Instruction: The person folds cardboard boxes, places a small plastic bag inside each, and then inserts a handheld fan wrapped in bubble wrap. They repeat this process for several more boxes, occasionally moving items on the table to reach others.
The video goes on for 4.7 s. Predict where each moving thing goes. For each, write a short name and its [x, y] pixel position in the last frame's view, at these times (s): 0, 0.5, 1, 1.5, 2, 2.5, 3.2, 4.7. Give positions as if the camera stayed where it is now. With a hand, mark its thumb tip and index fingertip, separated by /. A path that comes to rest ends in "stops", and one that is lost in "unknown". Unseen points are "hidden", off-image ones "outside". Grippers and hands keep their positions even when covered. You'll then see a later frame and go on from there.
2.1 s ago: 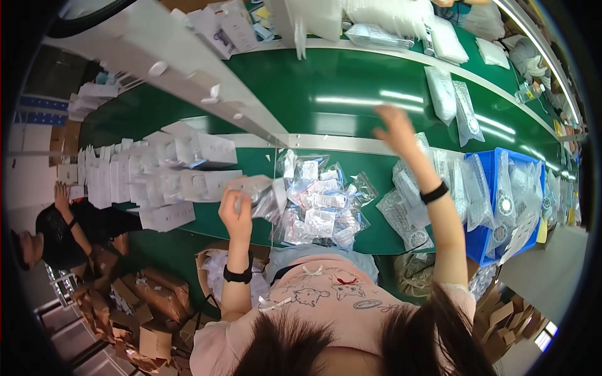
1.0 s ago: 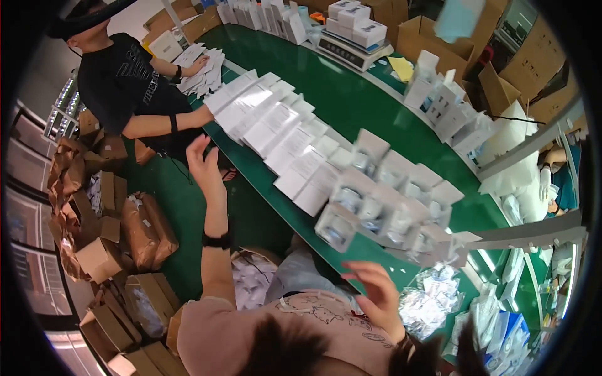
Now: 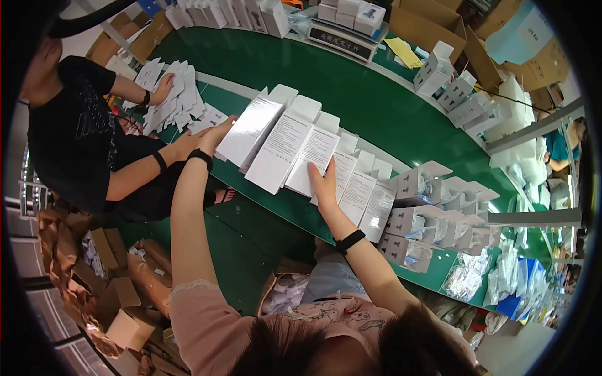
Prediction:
stack of white cardboard boxes: [280, 143] [270, 138] [265, 140] [247, 140] [245, 136] [246, 137] [475, 322] [467, 304]
left hand: [248, 108]/[253, 118] [230, 125]/[238, 128] [218, 133]/[227, 131] [214, 133]/[221, 127] [194, 145]/[200, 136] [193, 135]/[202, 120] [462, 277]/[469, 258] [458, 282]/[456, 271]
right hand: [311, 164]/[326, 151] [298, 160]/[317, 148] [292, 157]/[310, 145] [287, 148]/[299, 142] [283, 138]/[294, 137] [326, 164]/[340, 151] [499, 333]/[494, 311] [483, 306]/[480, 296]

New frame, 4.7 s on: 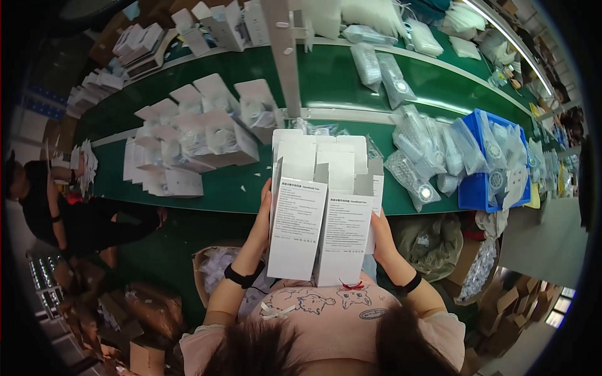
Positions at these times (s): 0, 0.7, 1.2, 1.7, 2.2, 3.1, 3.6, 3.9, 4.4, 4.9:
stack of white cardboard boxes: [322, 214] [328, 169] [326, 170] [323, 161] [373, 141] stops
white cardboard box: hidden hidden [391, 155] [420, 140] [398, 62] [384, 58] [338, 64] [289, 113] [253, 185] [253, 165]
bubble-wrapped handheld fan: [395, 80] [395, 80] [395, 80] [395, 80] [391, 70] [450, 41] [415, 11] [314, 116] [254, 190] [249, 176]
bubble-wrapped handheld fan: hidden hidden hidden hidden hidden hidden hidden [383, 29] [320, 64] [322, 59]
left hand: [267, 189]/[277, 178] [300, 142]/[309, 142] [293, 140]/[281, 127] [371, 178]/[372, 144] [387, 96]/[314, 26] [365, 120]/[358, 60] [360, 116]/[324, 84] [320, 165]/[249, 160] [269, 202]/[233, 201] [296, 178]/[263, 166]
right hand: [369, 208]/[367, 195] [387, 155]/[380, 150] [388, 152]/[384, 144] [417, 143]/[418, 135] [395, 57]/[382, 49] [465, 37]/[467, 23] [429, 63]/outside [359, 150]/[331, 121] [314, 66]/[313, 53] [327, 55]/[330, 47]

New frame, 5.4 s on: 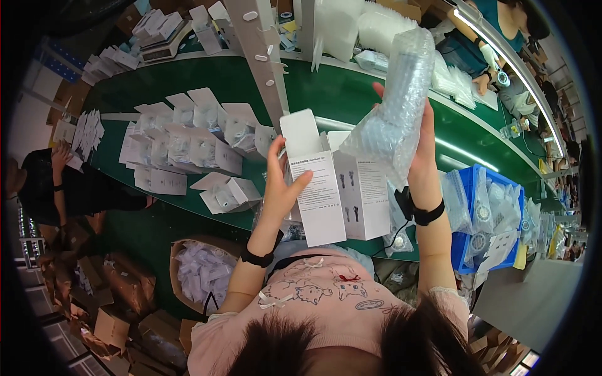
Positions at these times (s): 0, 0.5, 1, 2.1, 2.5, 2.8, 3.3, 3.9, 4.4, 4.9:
white cardboard box: [229, 195] [229, 195] [229, 195] [198, 180] [184, 182] [182, 181] [163, 173] stops
white cardboard box: [316, 188] [304, 182] [263, 202] [235, 183] [217, 180] [220, 179] [211, 181] [192, 178] stops
bubble-wrapped handheld fan: [224, 197] [224, 197] hidden [190, 184] [180, 185] [184, 183] [177, 179] [177, 179] hidden hidden
bubble-wrapped handheld fan: [397, 105] [370, 119] [282, 227] [228, 188] [207, 186] [212, 183] [204, 184] [183, 182] hidden hidden
small plastic accessory bag: hidden hidden hidden hidden hidden hidden [272, 212] [256, 198] [201, 193] [191, 181]
left hand: [313, 174]/[283, 141] [320, 215]/[293, 168] [302, 239]/[243, 229] [202, 200]/[182, 182] [213, 206]/[211, 198] [214, 204]/[214, 197] [206, 203]/[210, 199] [197, 202]/[193, 193] [195, 185]/[191, 182] [190, 178]/[189, 171]
right hand: [421, 99]/[391, 83] [393, 114]/[398, 70] [294, 238]/[296, 196] [233, 209]/[250, 188] [239, 203]/[228, 190] [242, 196]/[235, 190] [274, 215]/[269, 202] [269, 194]/[274, 178] [214, 186]/[209, 166] [204, 199]/[188, 197]

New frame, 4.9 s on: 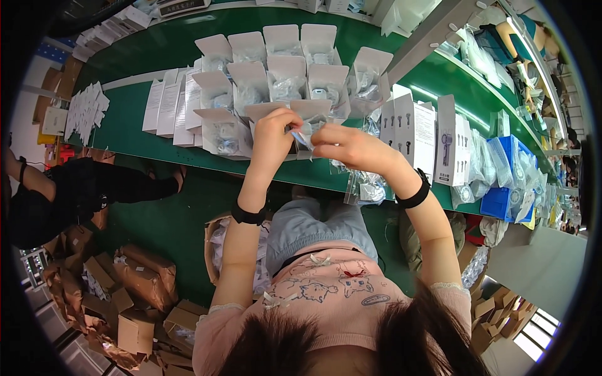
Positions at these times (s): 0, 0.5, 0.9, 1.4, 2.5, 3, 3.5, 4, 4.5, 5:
white cardboard box: [258, 118] [258, 118] [258, 118] [264, 124] [273, 131] stops
white cardboard box: [411, 132] [411, 132] [411, 132] [411, 132] [411, 132] [419, 136] [405, 157] [407, 159] [412, 146] [421, 137]
bubble-wrapped handheld fan: hidden hidden hidden hidden hidden [472, 144] [472, 144] [455, 143] [450, 143] [495, 140]
left hand: [295, 132]/[298, 122] [297, 132]/[296, 124] [297, 136]/[296, 130] [293, 138]/[294, 132] [254, 146]/[252, 137] [397, 156]/[385, 129] [407, 181]/[381, 127] [407, 187]/[395, 145] [408, 176]/[399, 139] [419, 172]/[409, 141]
right hand: [335, 155]/[320, 153] [318, 143]/[314, 133] [308, 173]/[309, 160] [342, 157]/[345, 139] [295, 169]/[295, 156] [411, 164]/[437, 138] [471, 163]/[478, 153] [451, 139]/[455, 137] [449, 126]/[455, 121] [520, 136]/[526, 124]

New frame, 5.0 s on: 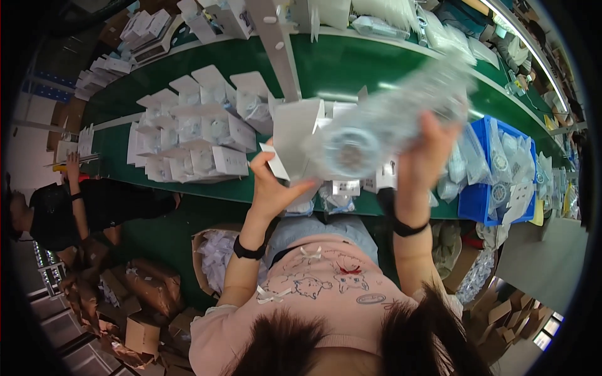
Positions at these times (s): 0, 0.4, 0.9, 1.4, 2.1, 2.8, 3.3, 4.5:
white cardboard box: [181, 165] [181, 165] [181, 165] [181, 165] [181, 165] [181, 165] [181, 165] [203, 171]
white cardboard box: [296, 146] [250, 145] [255, 157] [257, 147] [249, 147] [249, 147] [249, 147] [261, 161]
bubble-wrapped handheld fan: [186, 165] [186, 165] [186, 165] [186, 165] [186, 165] [186, 165] [186, 165] [205, 169]
bubble-wrapped handheld fan: [386, 127] [256, 142] [261, 159] [260, 150] [249, 149] [249, 149] [249, 149] [260, 160]
bubble-wrapped handheld fan: [457, 100] [457, 100] [457, 100] [457, 100] [457, 100] [433, 94] [414, 86] [414, 86]
small plastic accessory bag: hidden [277, 207] [297, 191] [267, 150] hidden hidden hidden hidden
left hand: [311, 182]/[273, 154] [271, 170]/[219, 153] [273, 182]/[231, 169] [261, 160]/[253, 153] [243, 159]/[231, 147] [296, 181]/[293, 167] [149, 192]/[138, 192] [212, 177]/[229, 163]
right hand: [425, 110]/[453, 89] [280, 145]/[281, 132] [300, 211]/[290, 205] [276, 154]/[280, 145] [421, 114]/[427, 101] [427, 86]/[440, 74] [340, 138]/[340, 114] [284, 128]/[283, 134]

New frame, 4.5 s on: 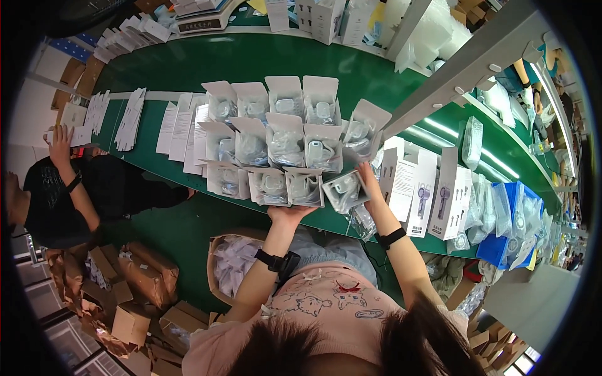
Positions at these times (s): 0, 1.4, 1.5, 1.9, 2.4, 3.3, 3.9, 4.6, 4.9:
white cardboard box: [268, 186] [210, 166] [207, 169] [216, 170] stops
white cardboard box: [304, 187] [239, 172] [236, 175] stops
white cardboard box: [345, 192] [270, 187] [270, 187] [270, 187] [270, 187] [270, 187] [270, 187] hidden hidden
white cardboard box: [402, 187] [402, 187] [402, 187] [402, 187] [402, 187] [402, 187] [386, 190] [394, 177] [364, 167]
white cardboard box: [363, 134] [363, 134] [363, 134] [363, 137] [330, 129] [338, 131] stops
white cardboard box: [323, 150] [323, 150] [323, 150] [323, 150] [295, 149] stops
bubble-wrapped handheld fan: [271, 185] [212, 164] [209, 168] [212, 164] hidden hidden hidden hidden hidden
bubble-wrapped handheld fan: [303, 189] [239, 172] [236, 175] [239, 170] hidden hidden hidden hidden hidden
bubble-wrapped handheld fan: [345, 191] [270, 184] [270, 184] [270, 184] [270, 184] hidden hidden hidden hidden
bubble-wrapped handheld fan: [472, 143] [472, 143] [472, 143] [472, 143] [472, 143] [443, 127] [481, 118] [445, 160] [380, 181]
left hand: [274, 193]/[295, 180] [221, 175]/[238, 162] [221, 180]/[237, 169] [327, 200]/[334, 199] [314, 162]/[311, 165] [383, 192]/[379, 175] [384, 179]/[379, 151] [390, 200]/[386, 175] [362, 192]/[336, 173]
right hand: [367, 160]/[356, 162] [317, 182]/[317, 177] [331, 184]/[330, 179] [375, 131]/[363, 127] [348, 122]/[335, 121] [451, 128]/[460, 122] [491, 117]/[501, 108] [438, 166]/[462, 155] [393, 192]/[397, 177]

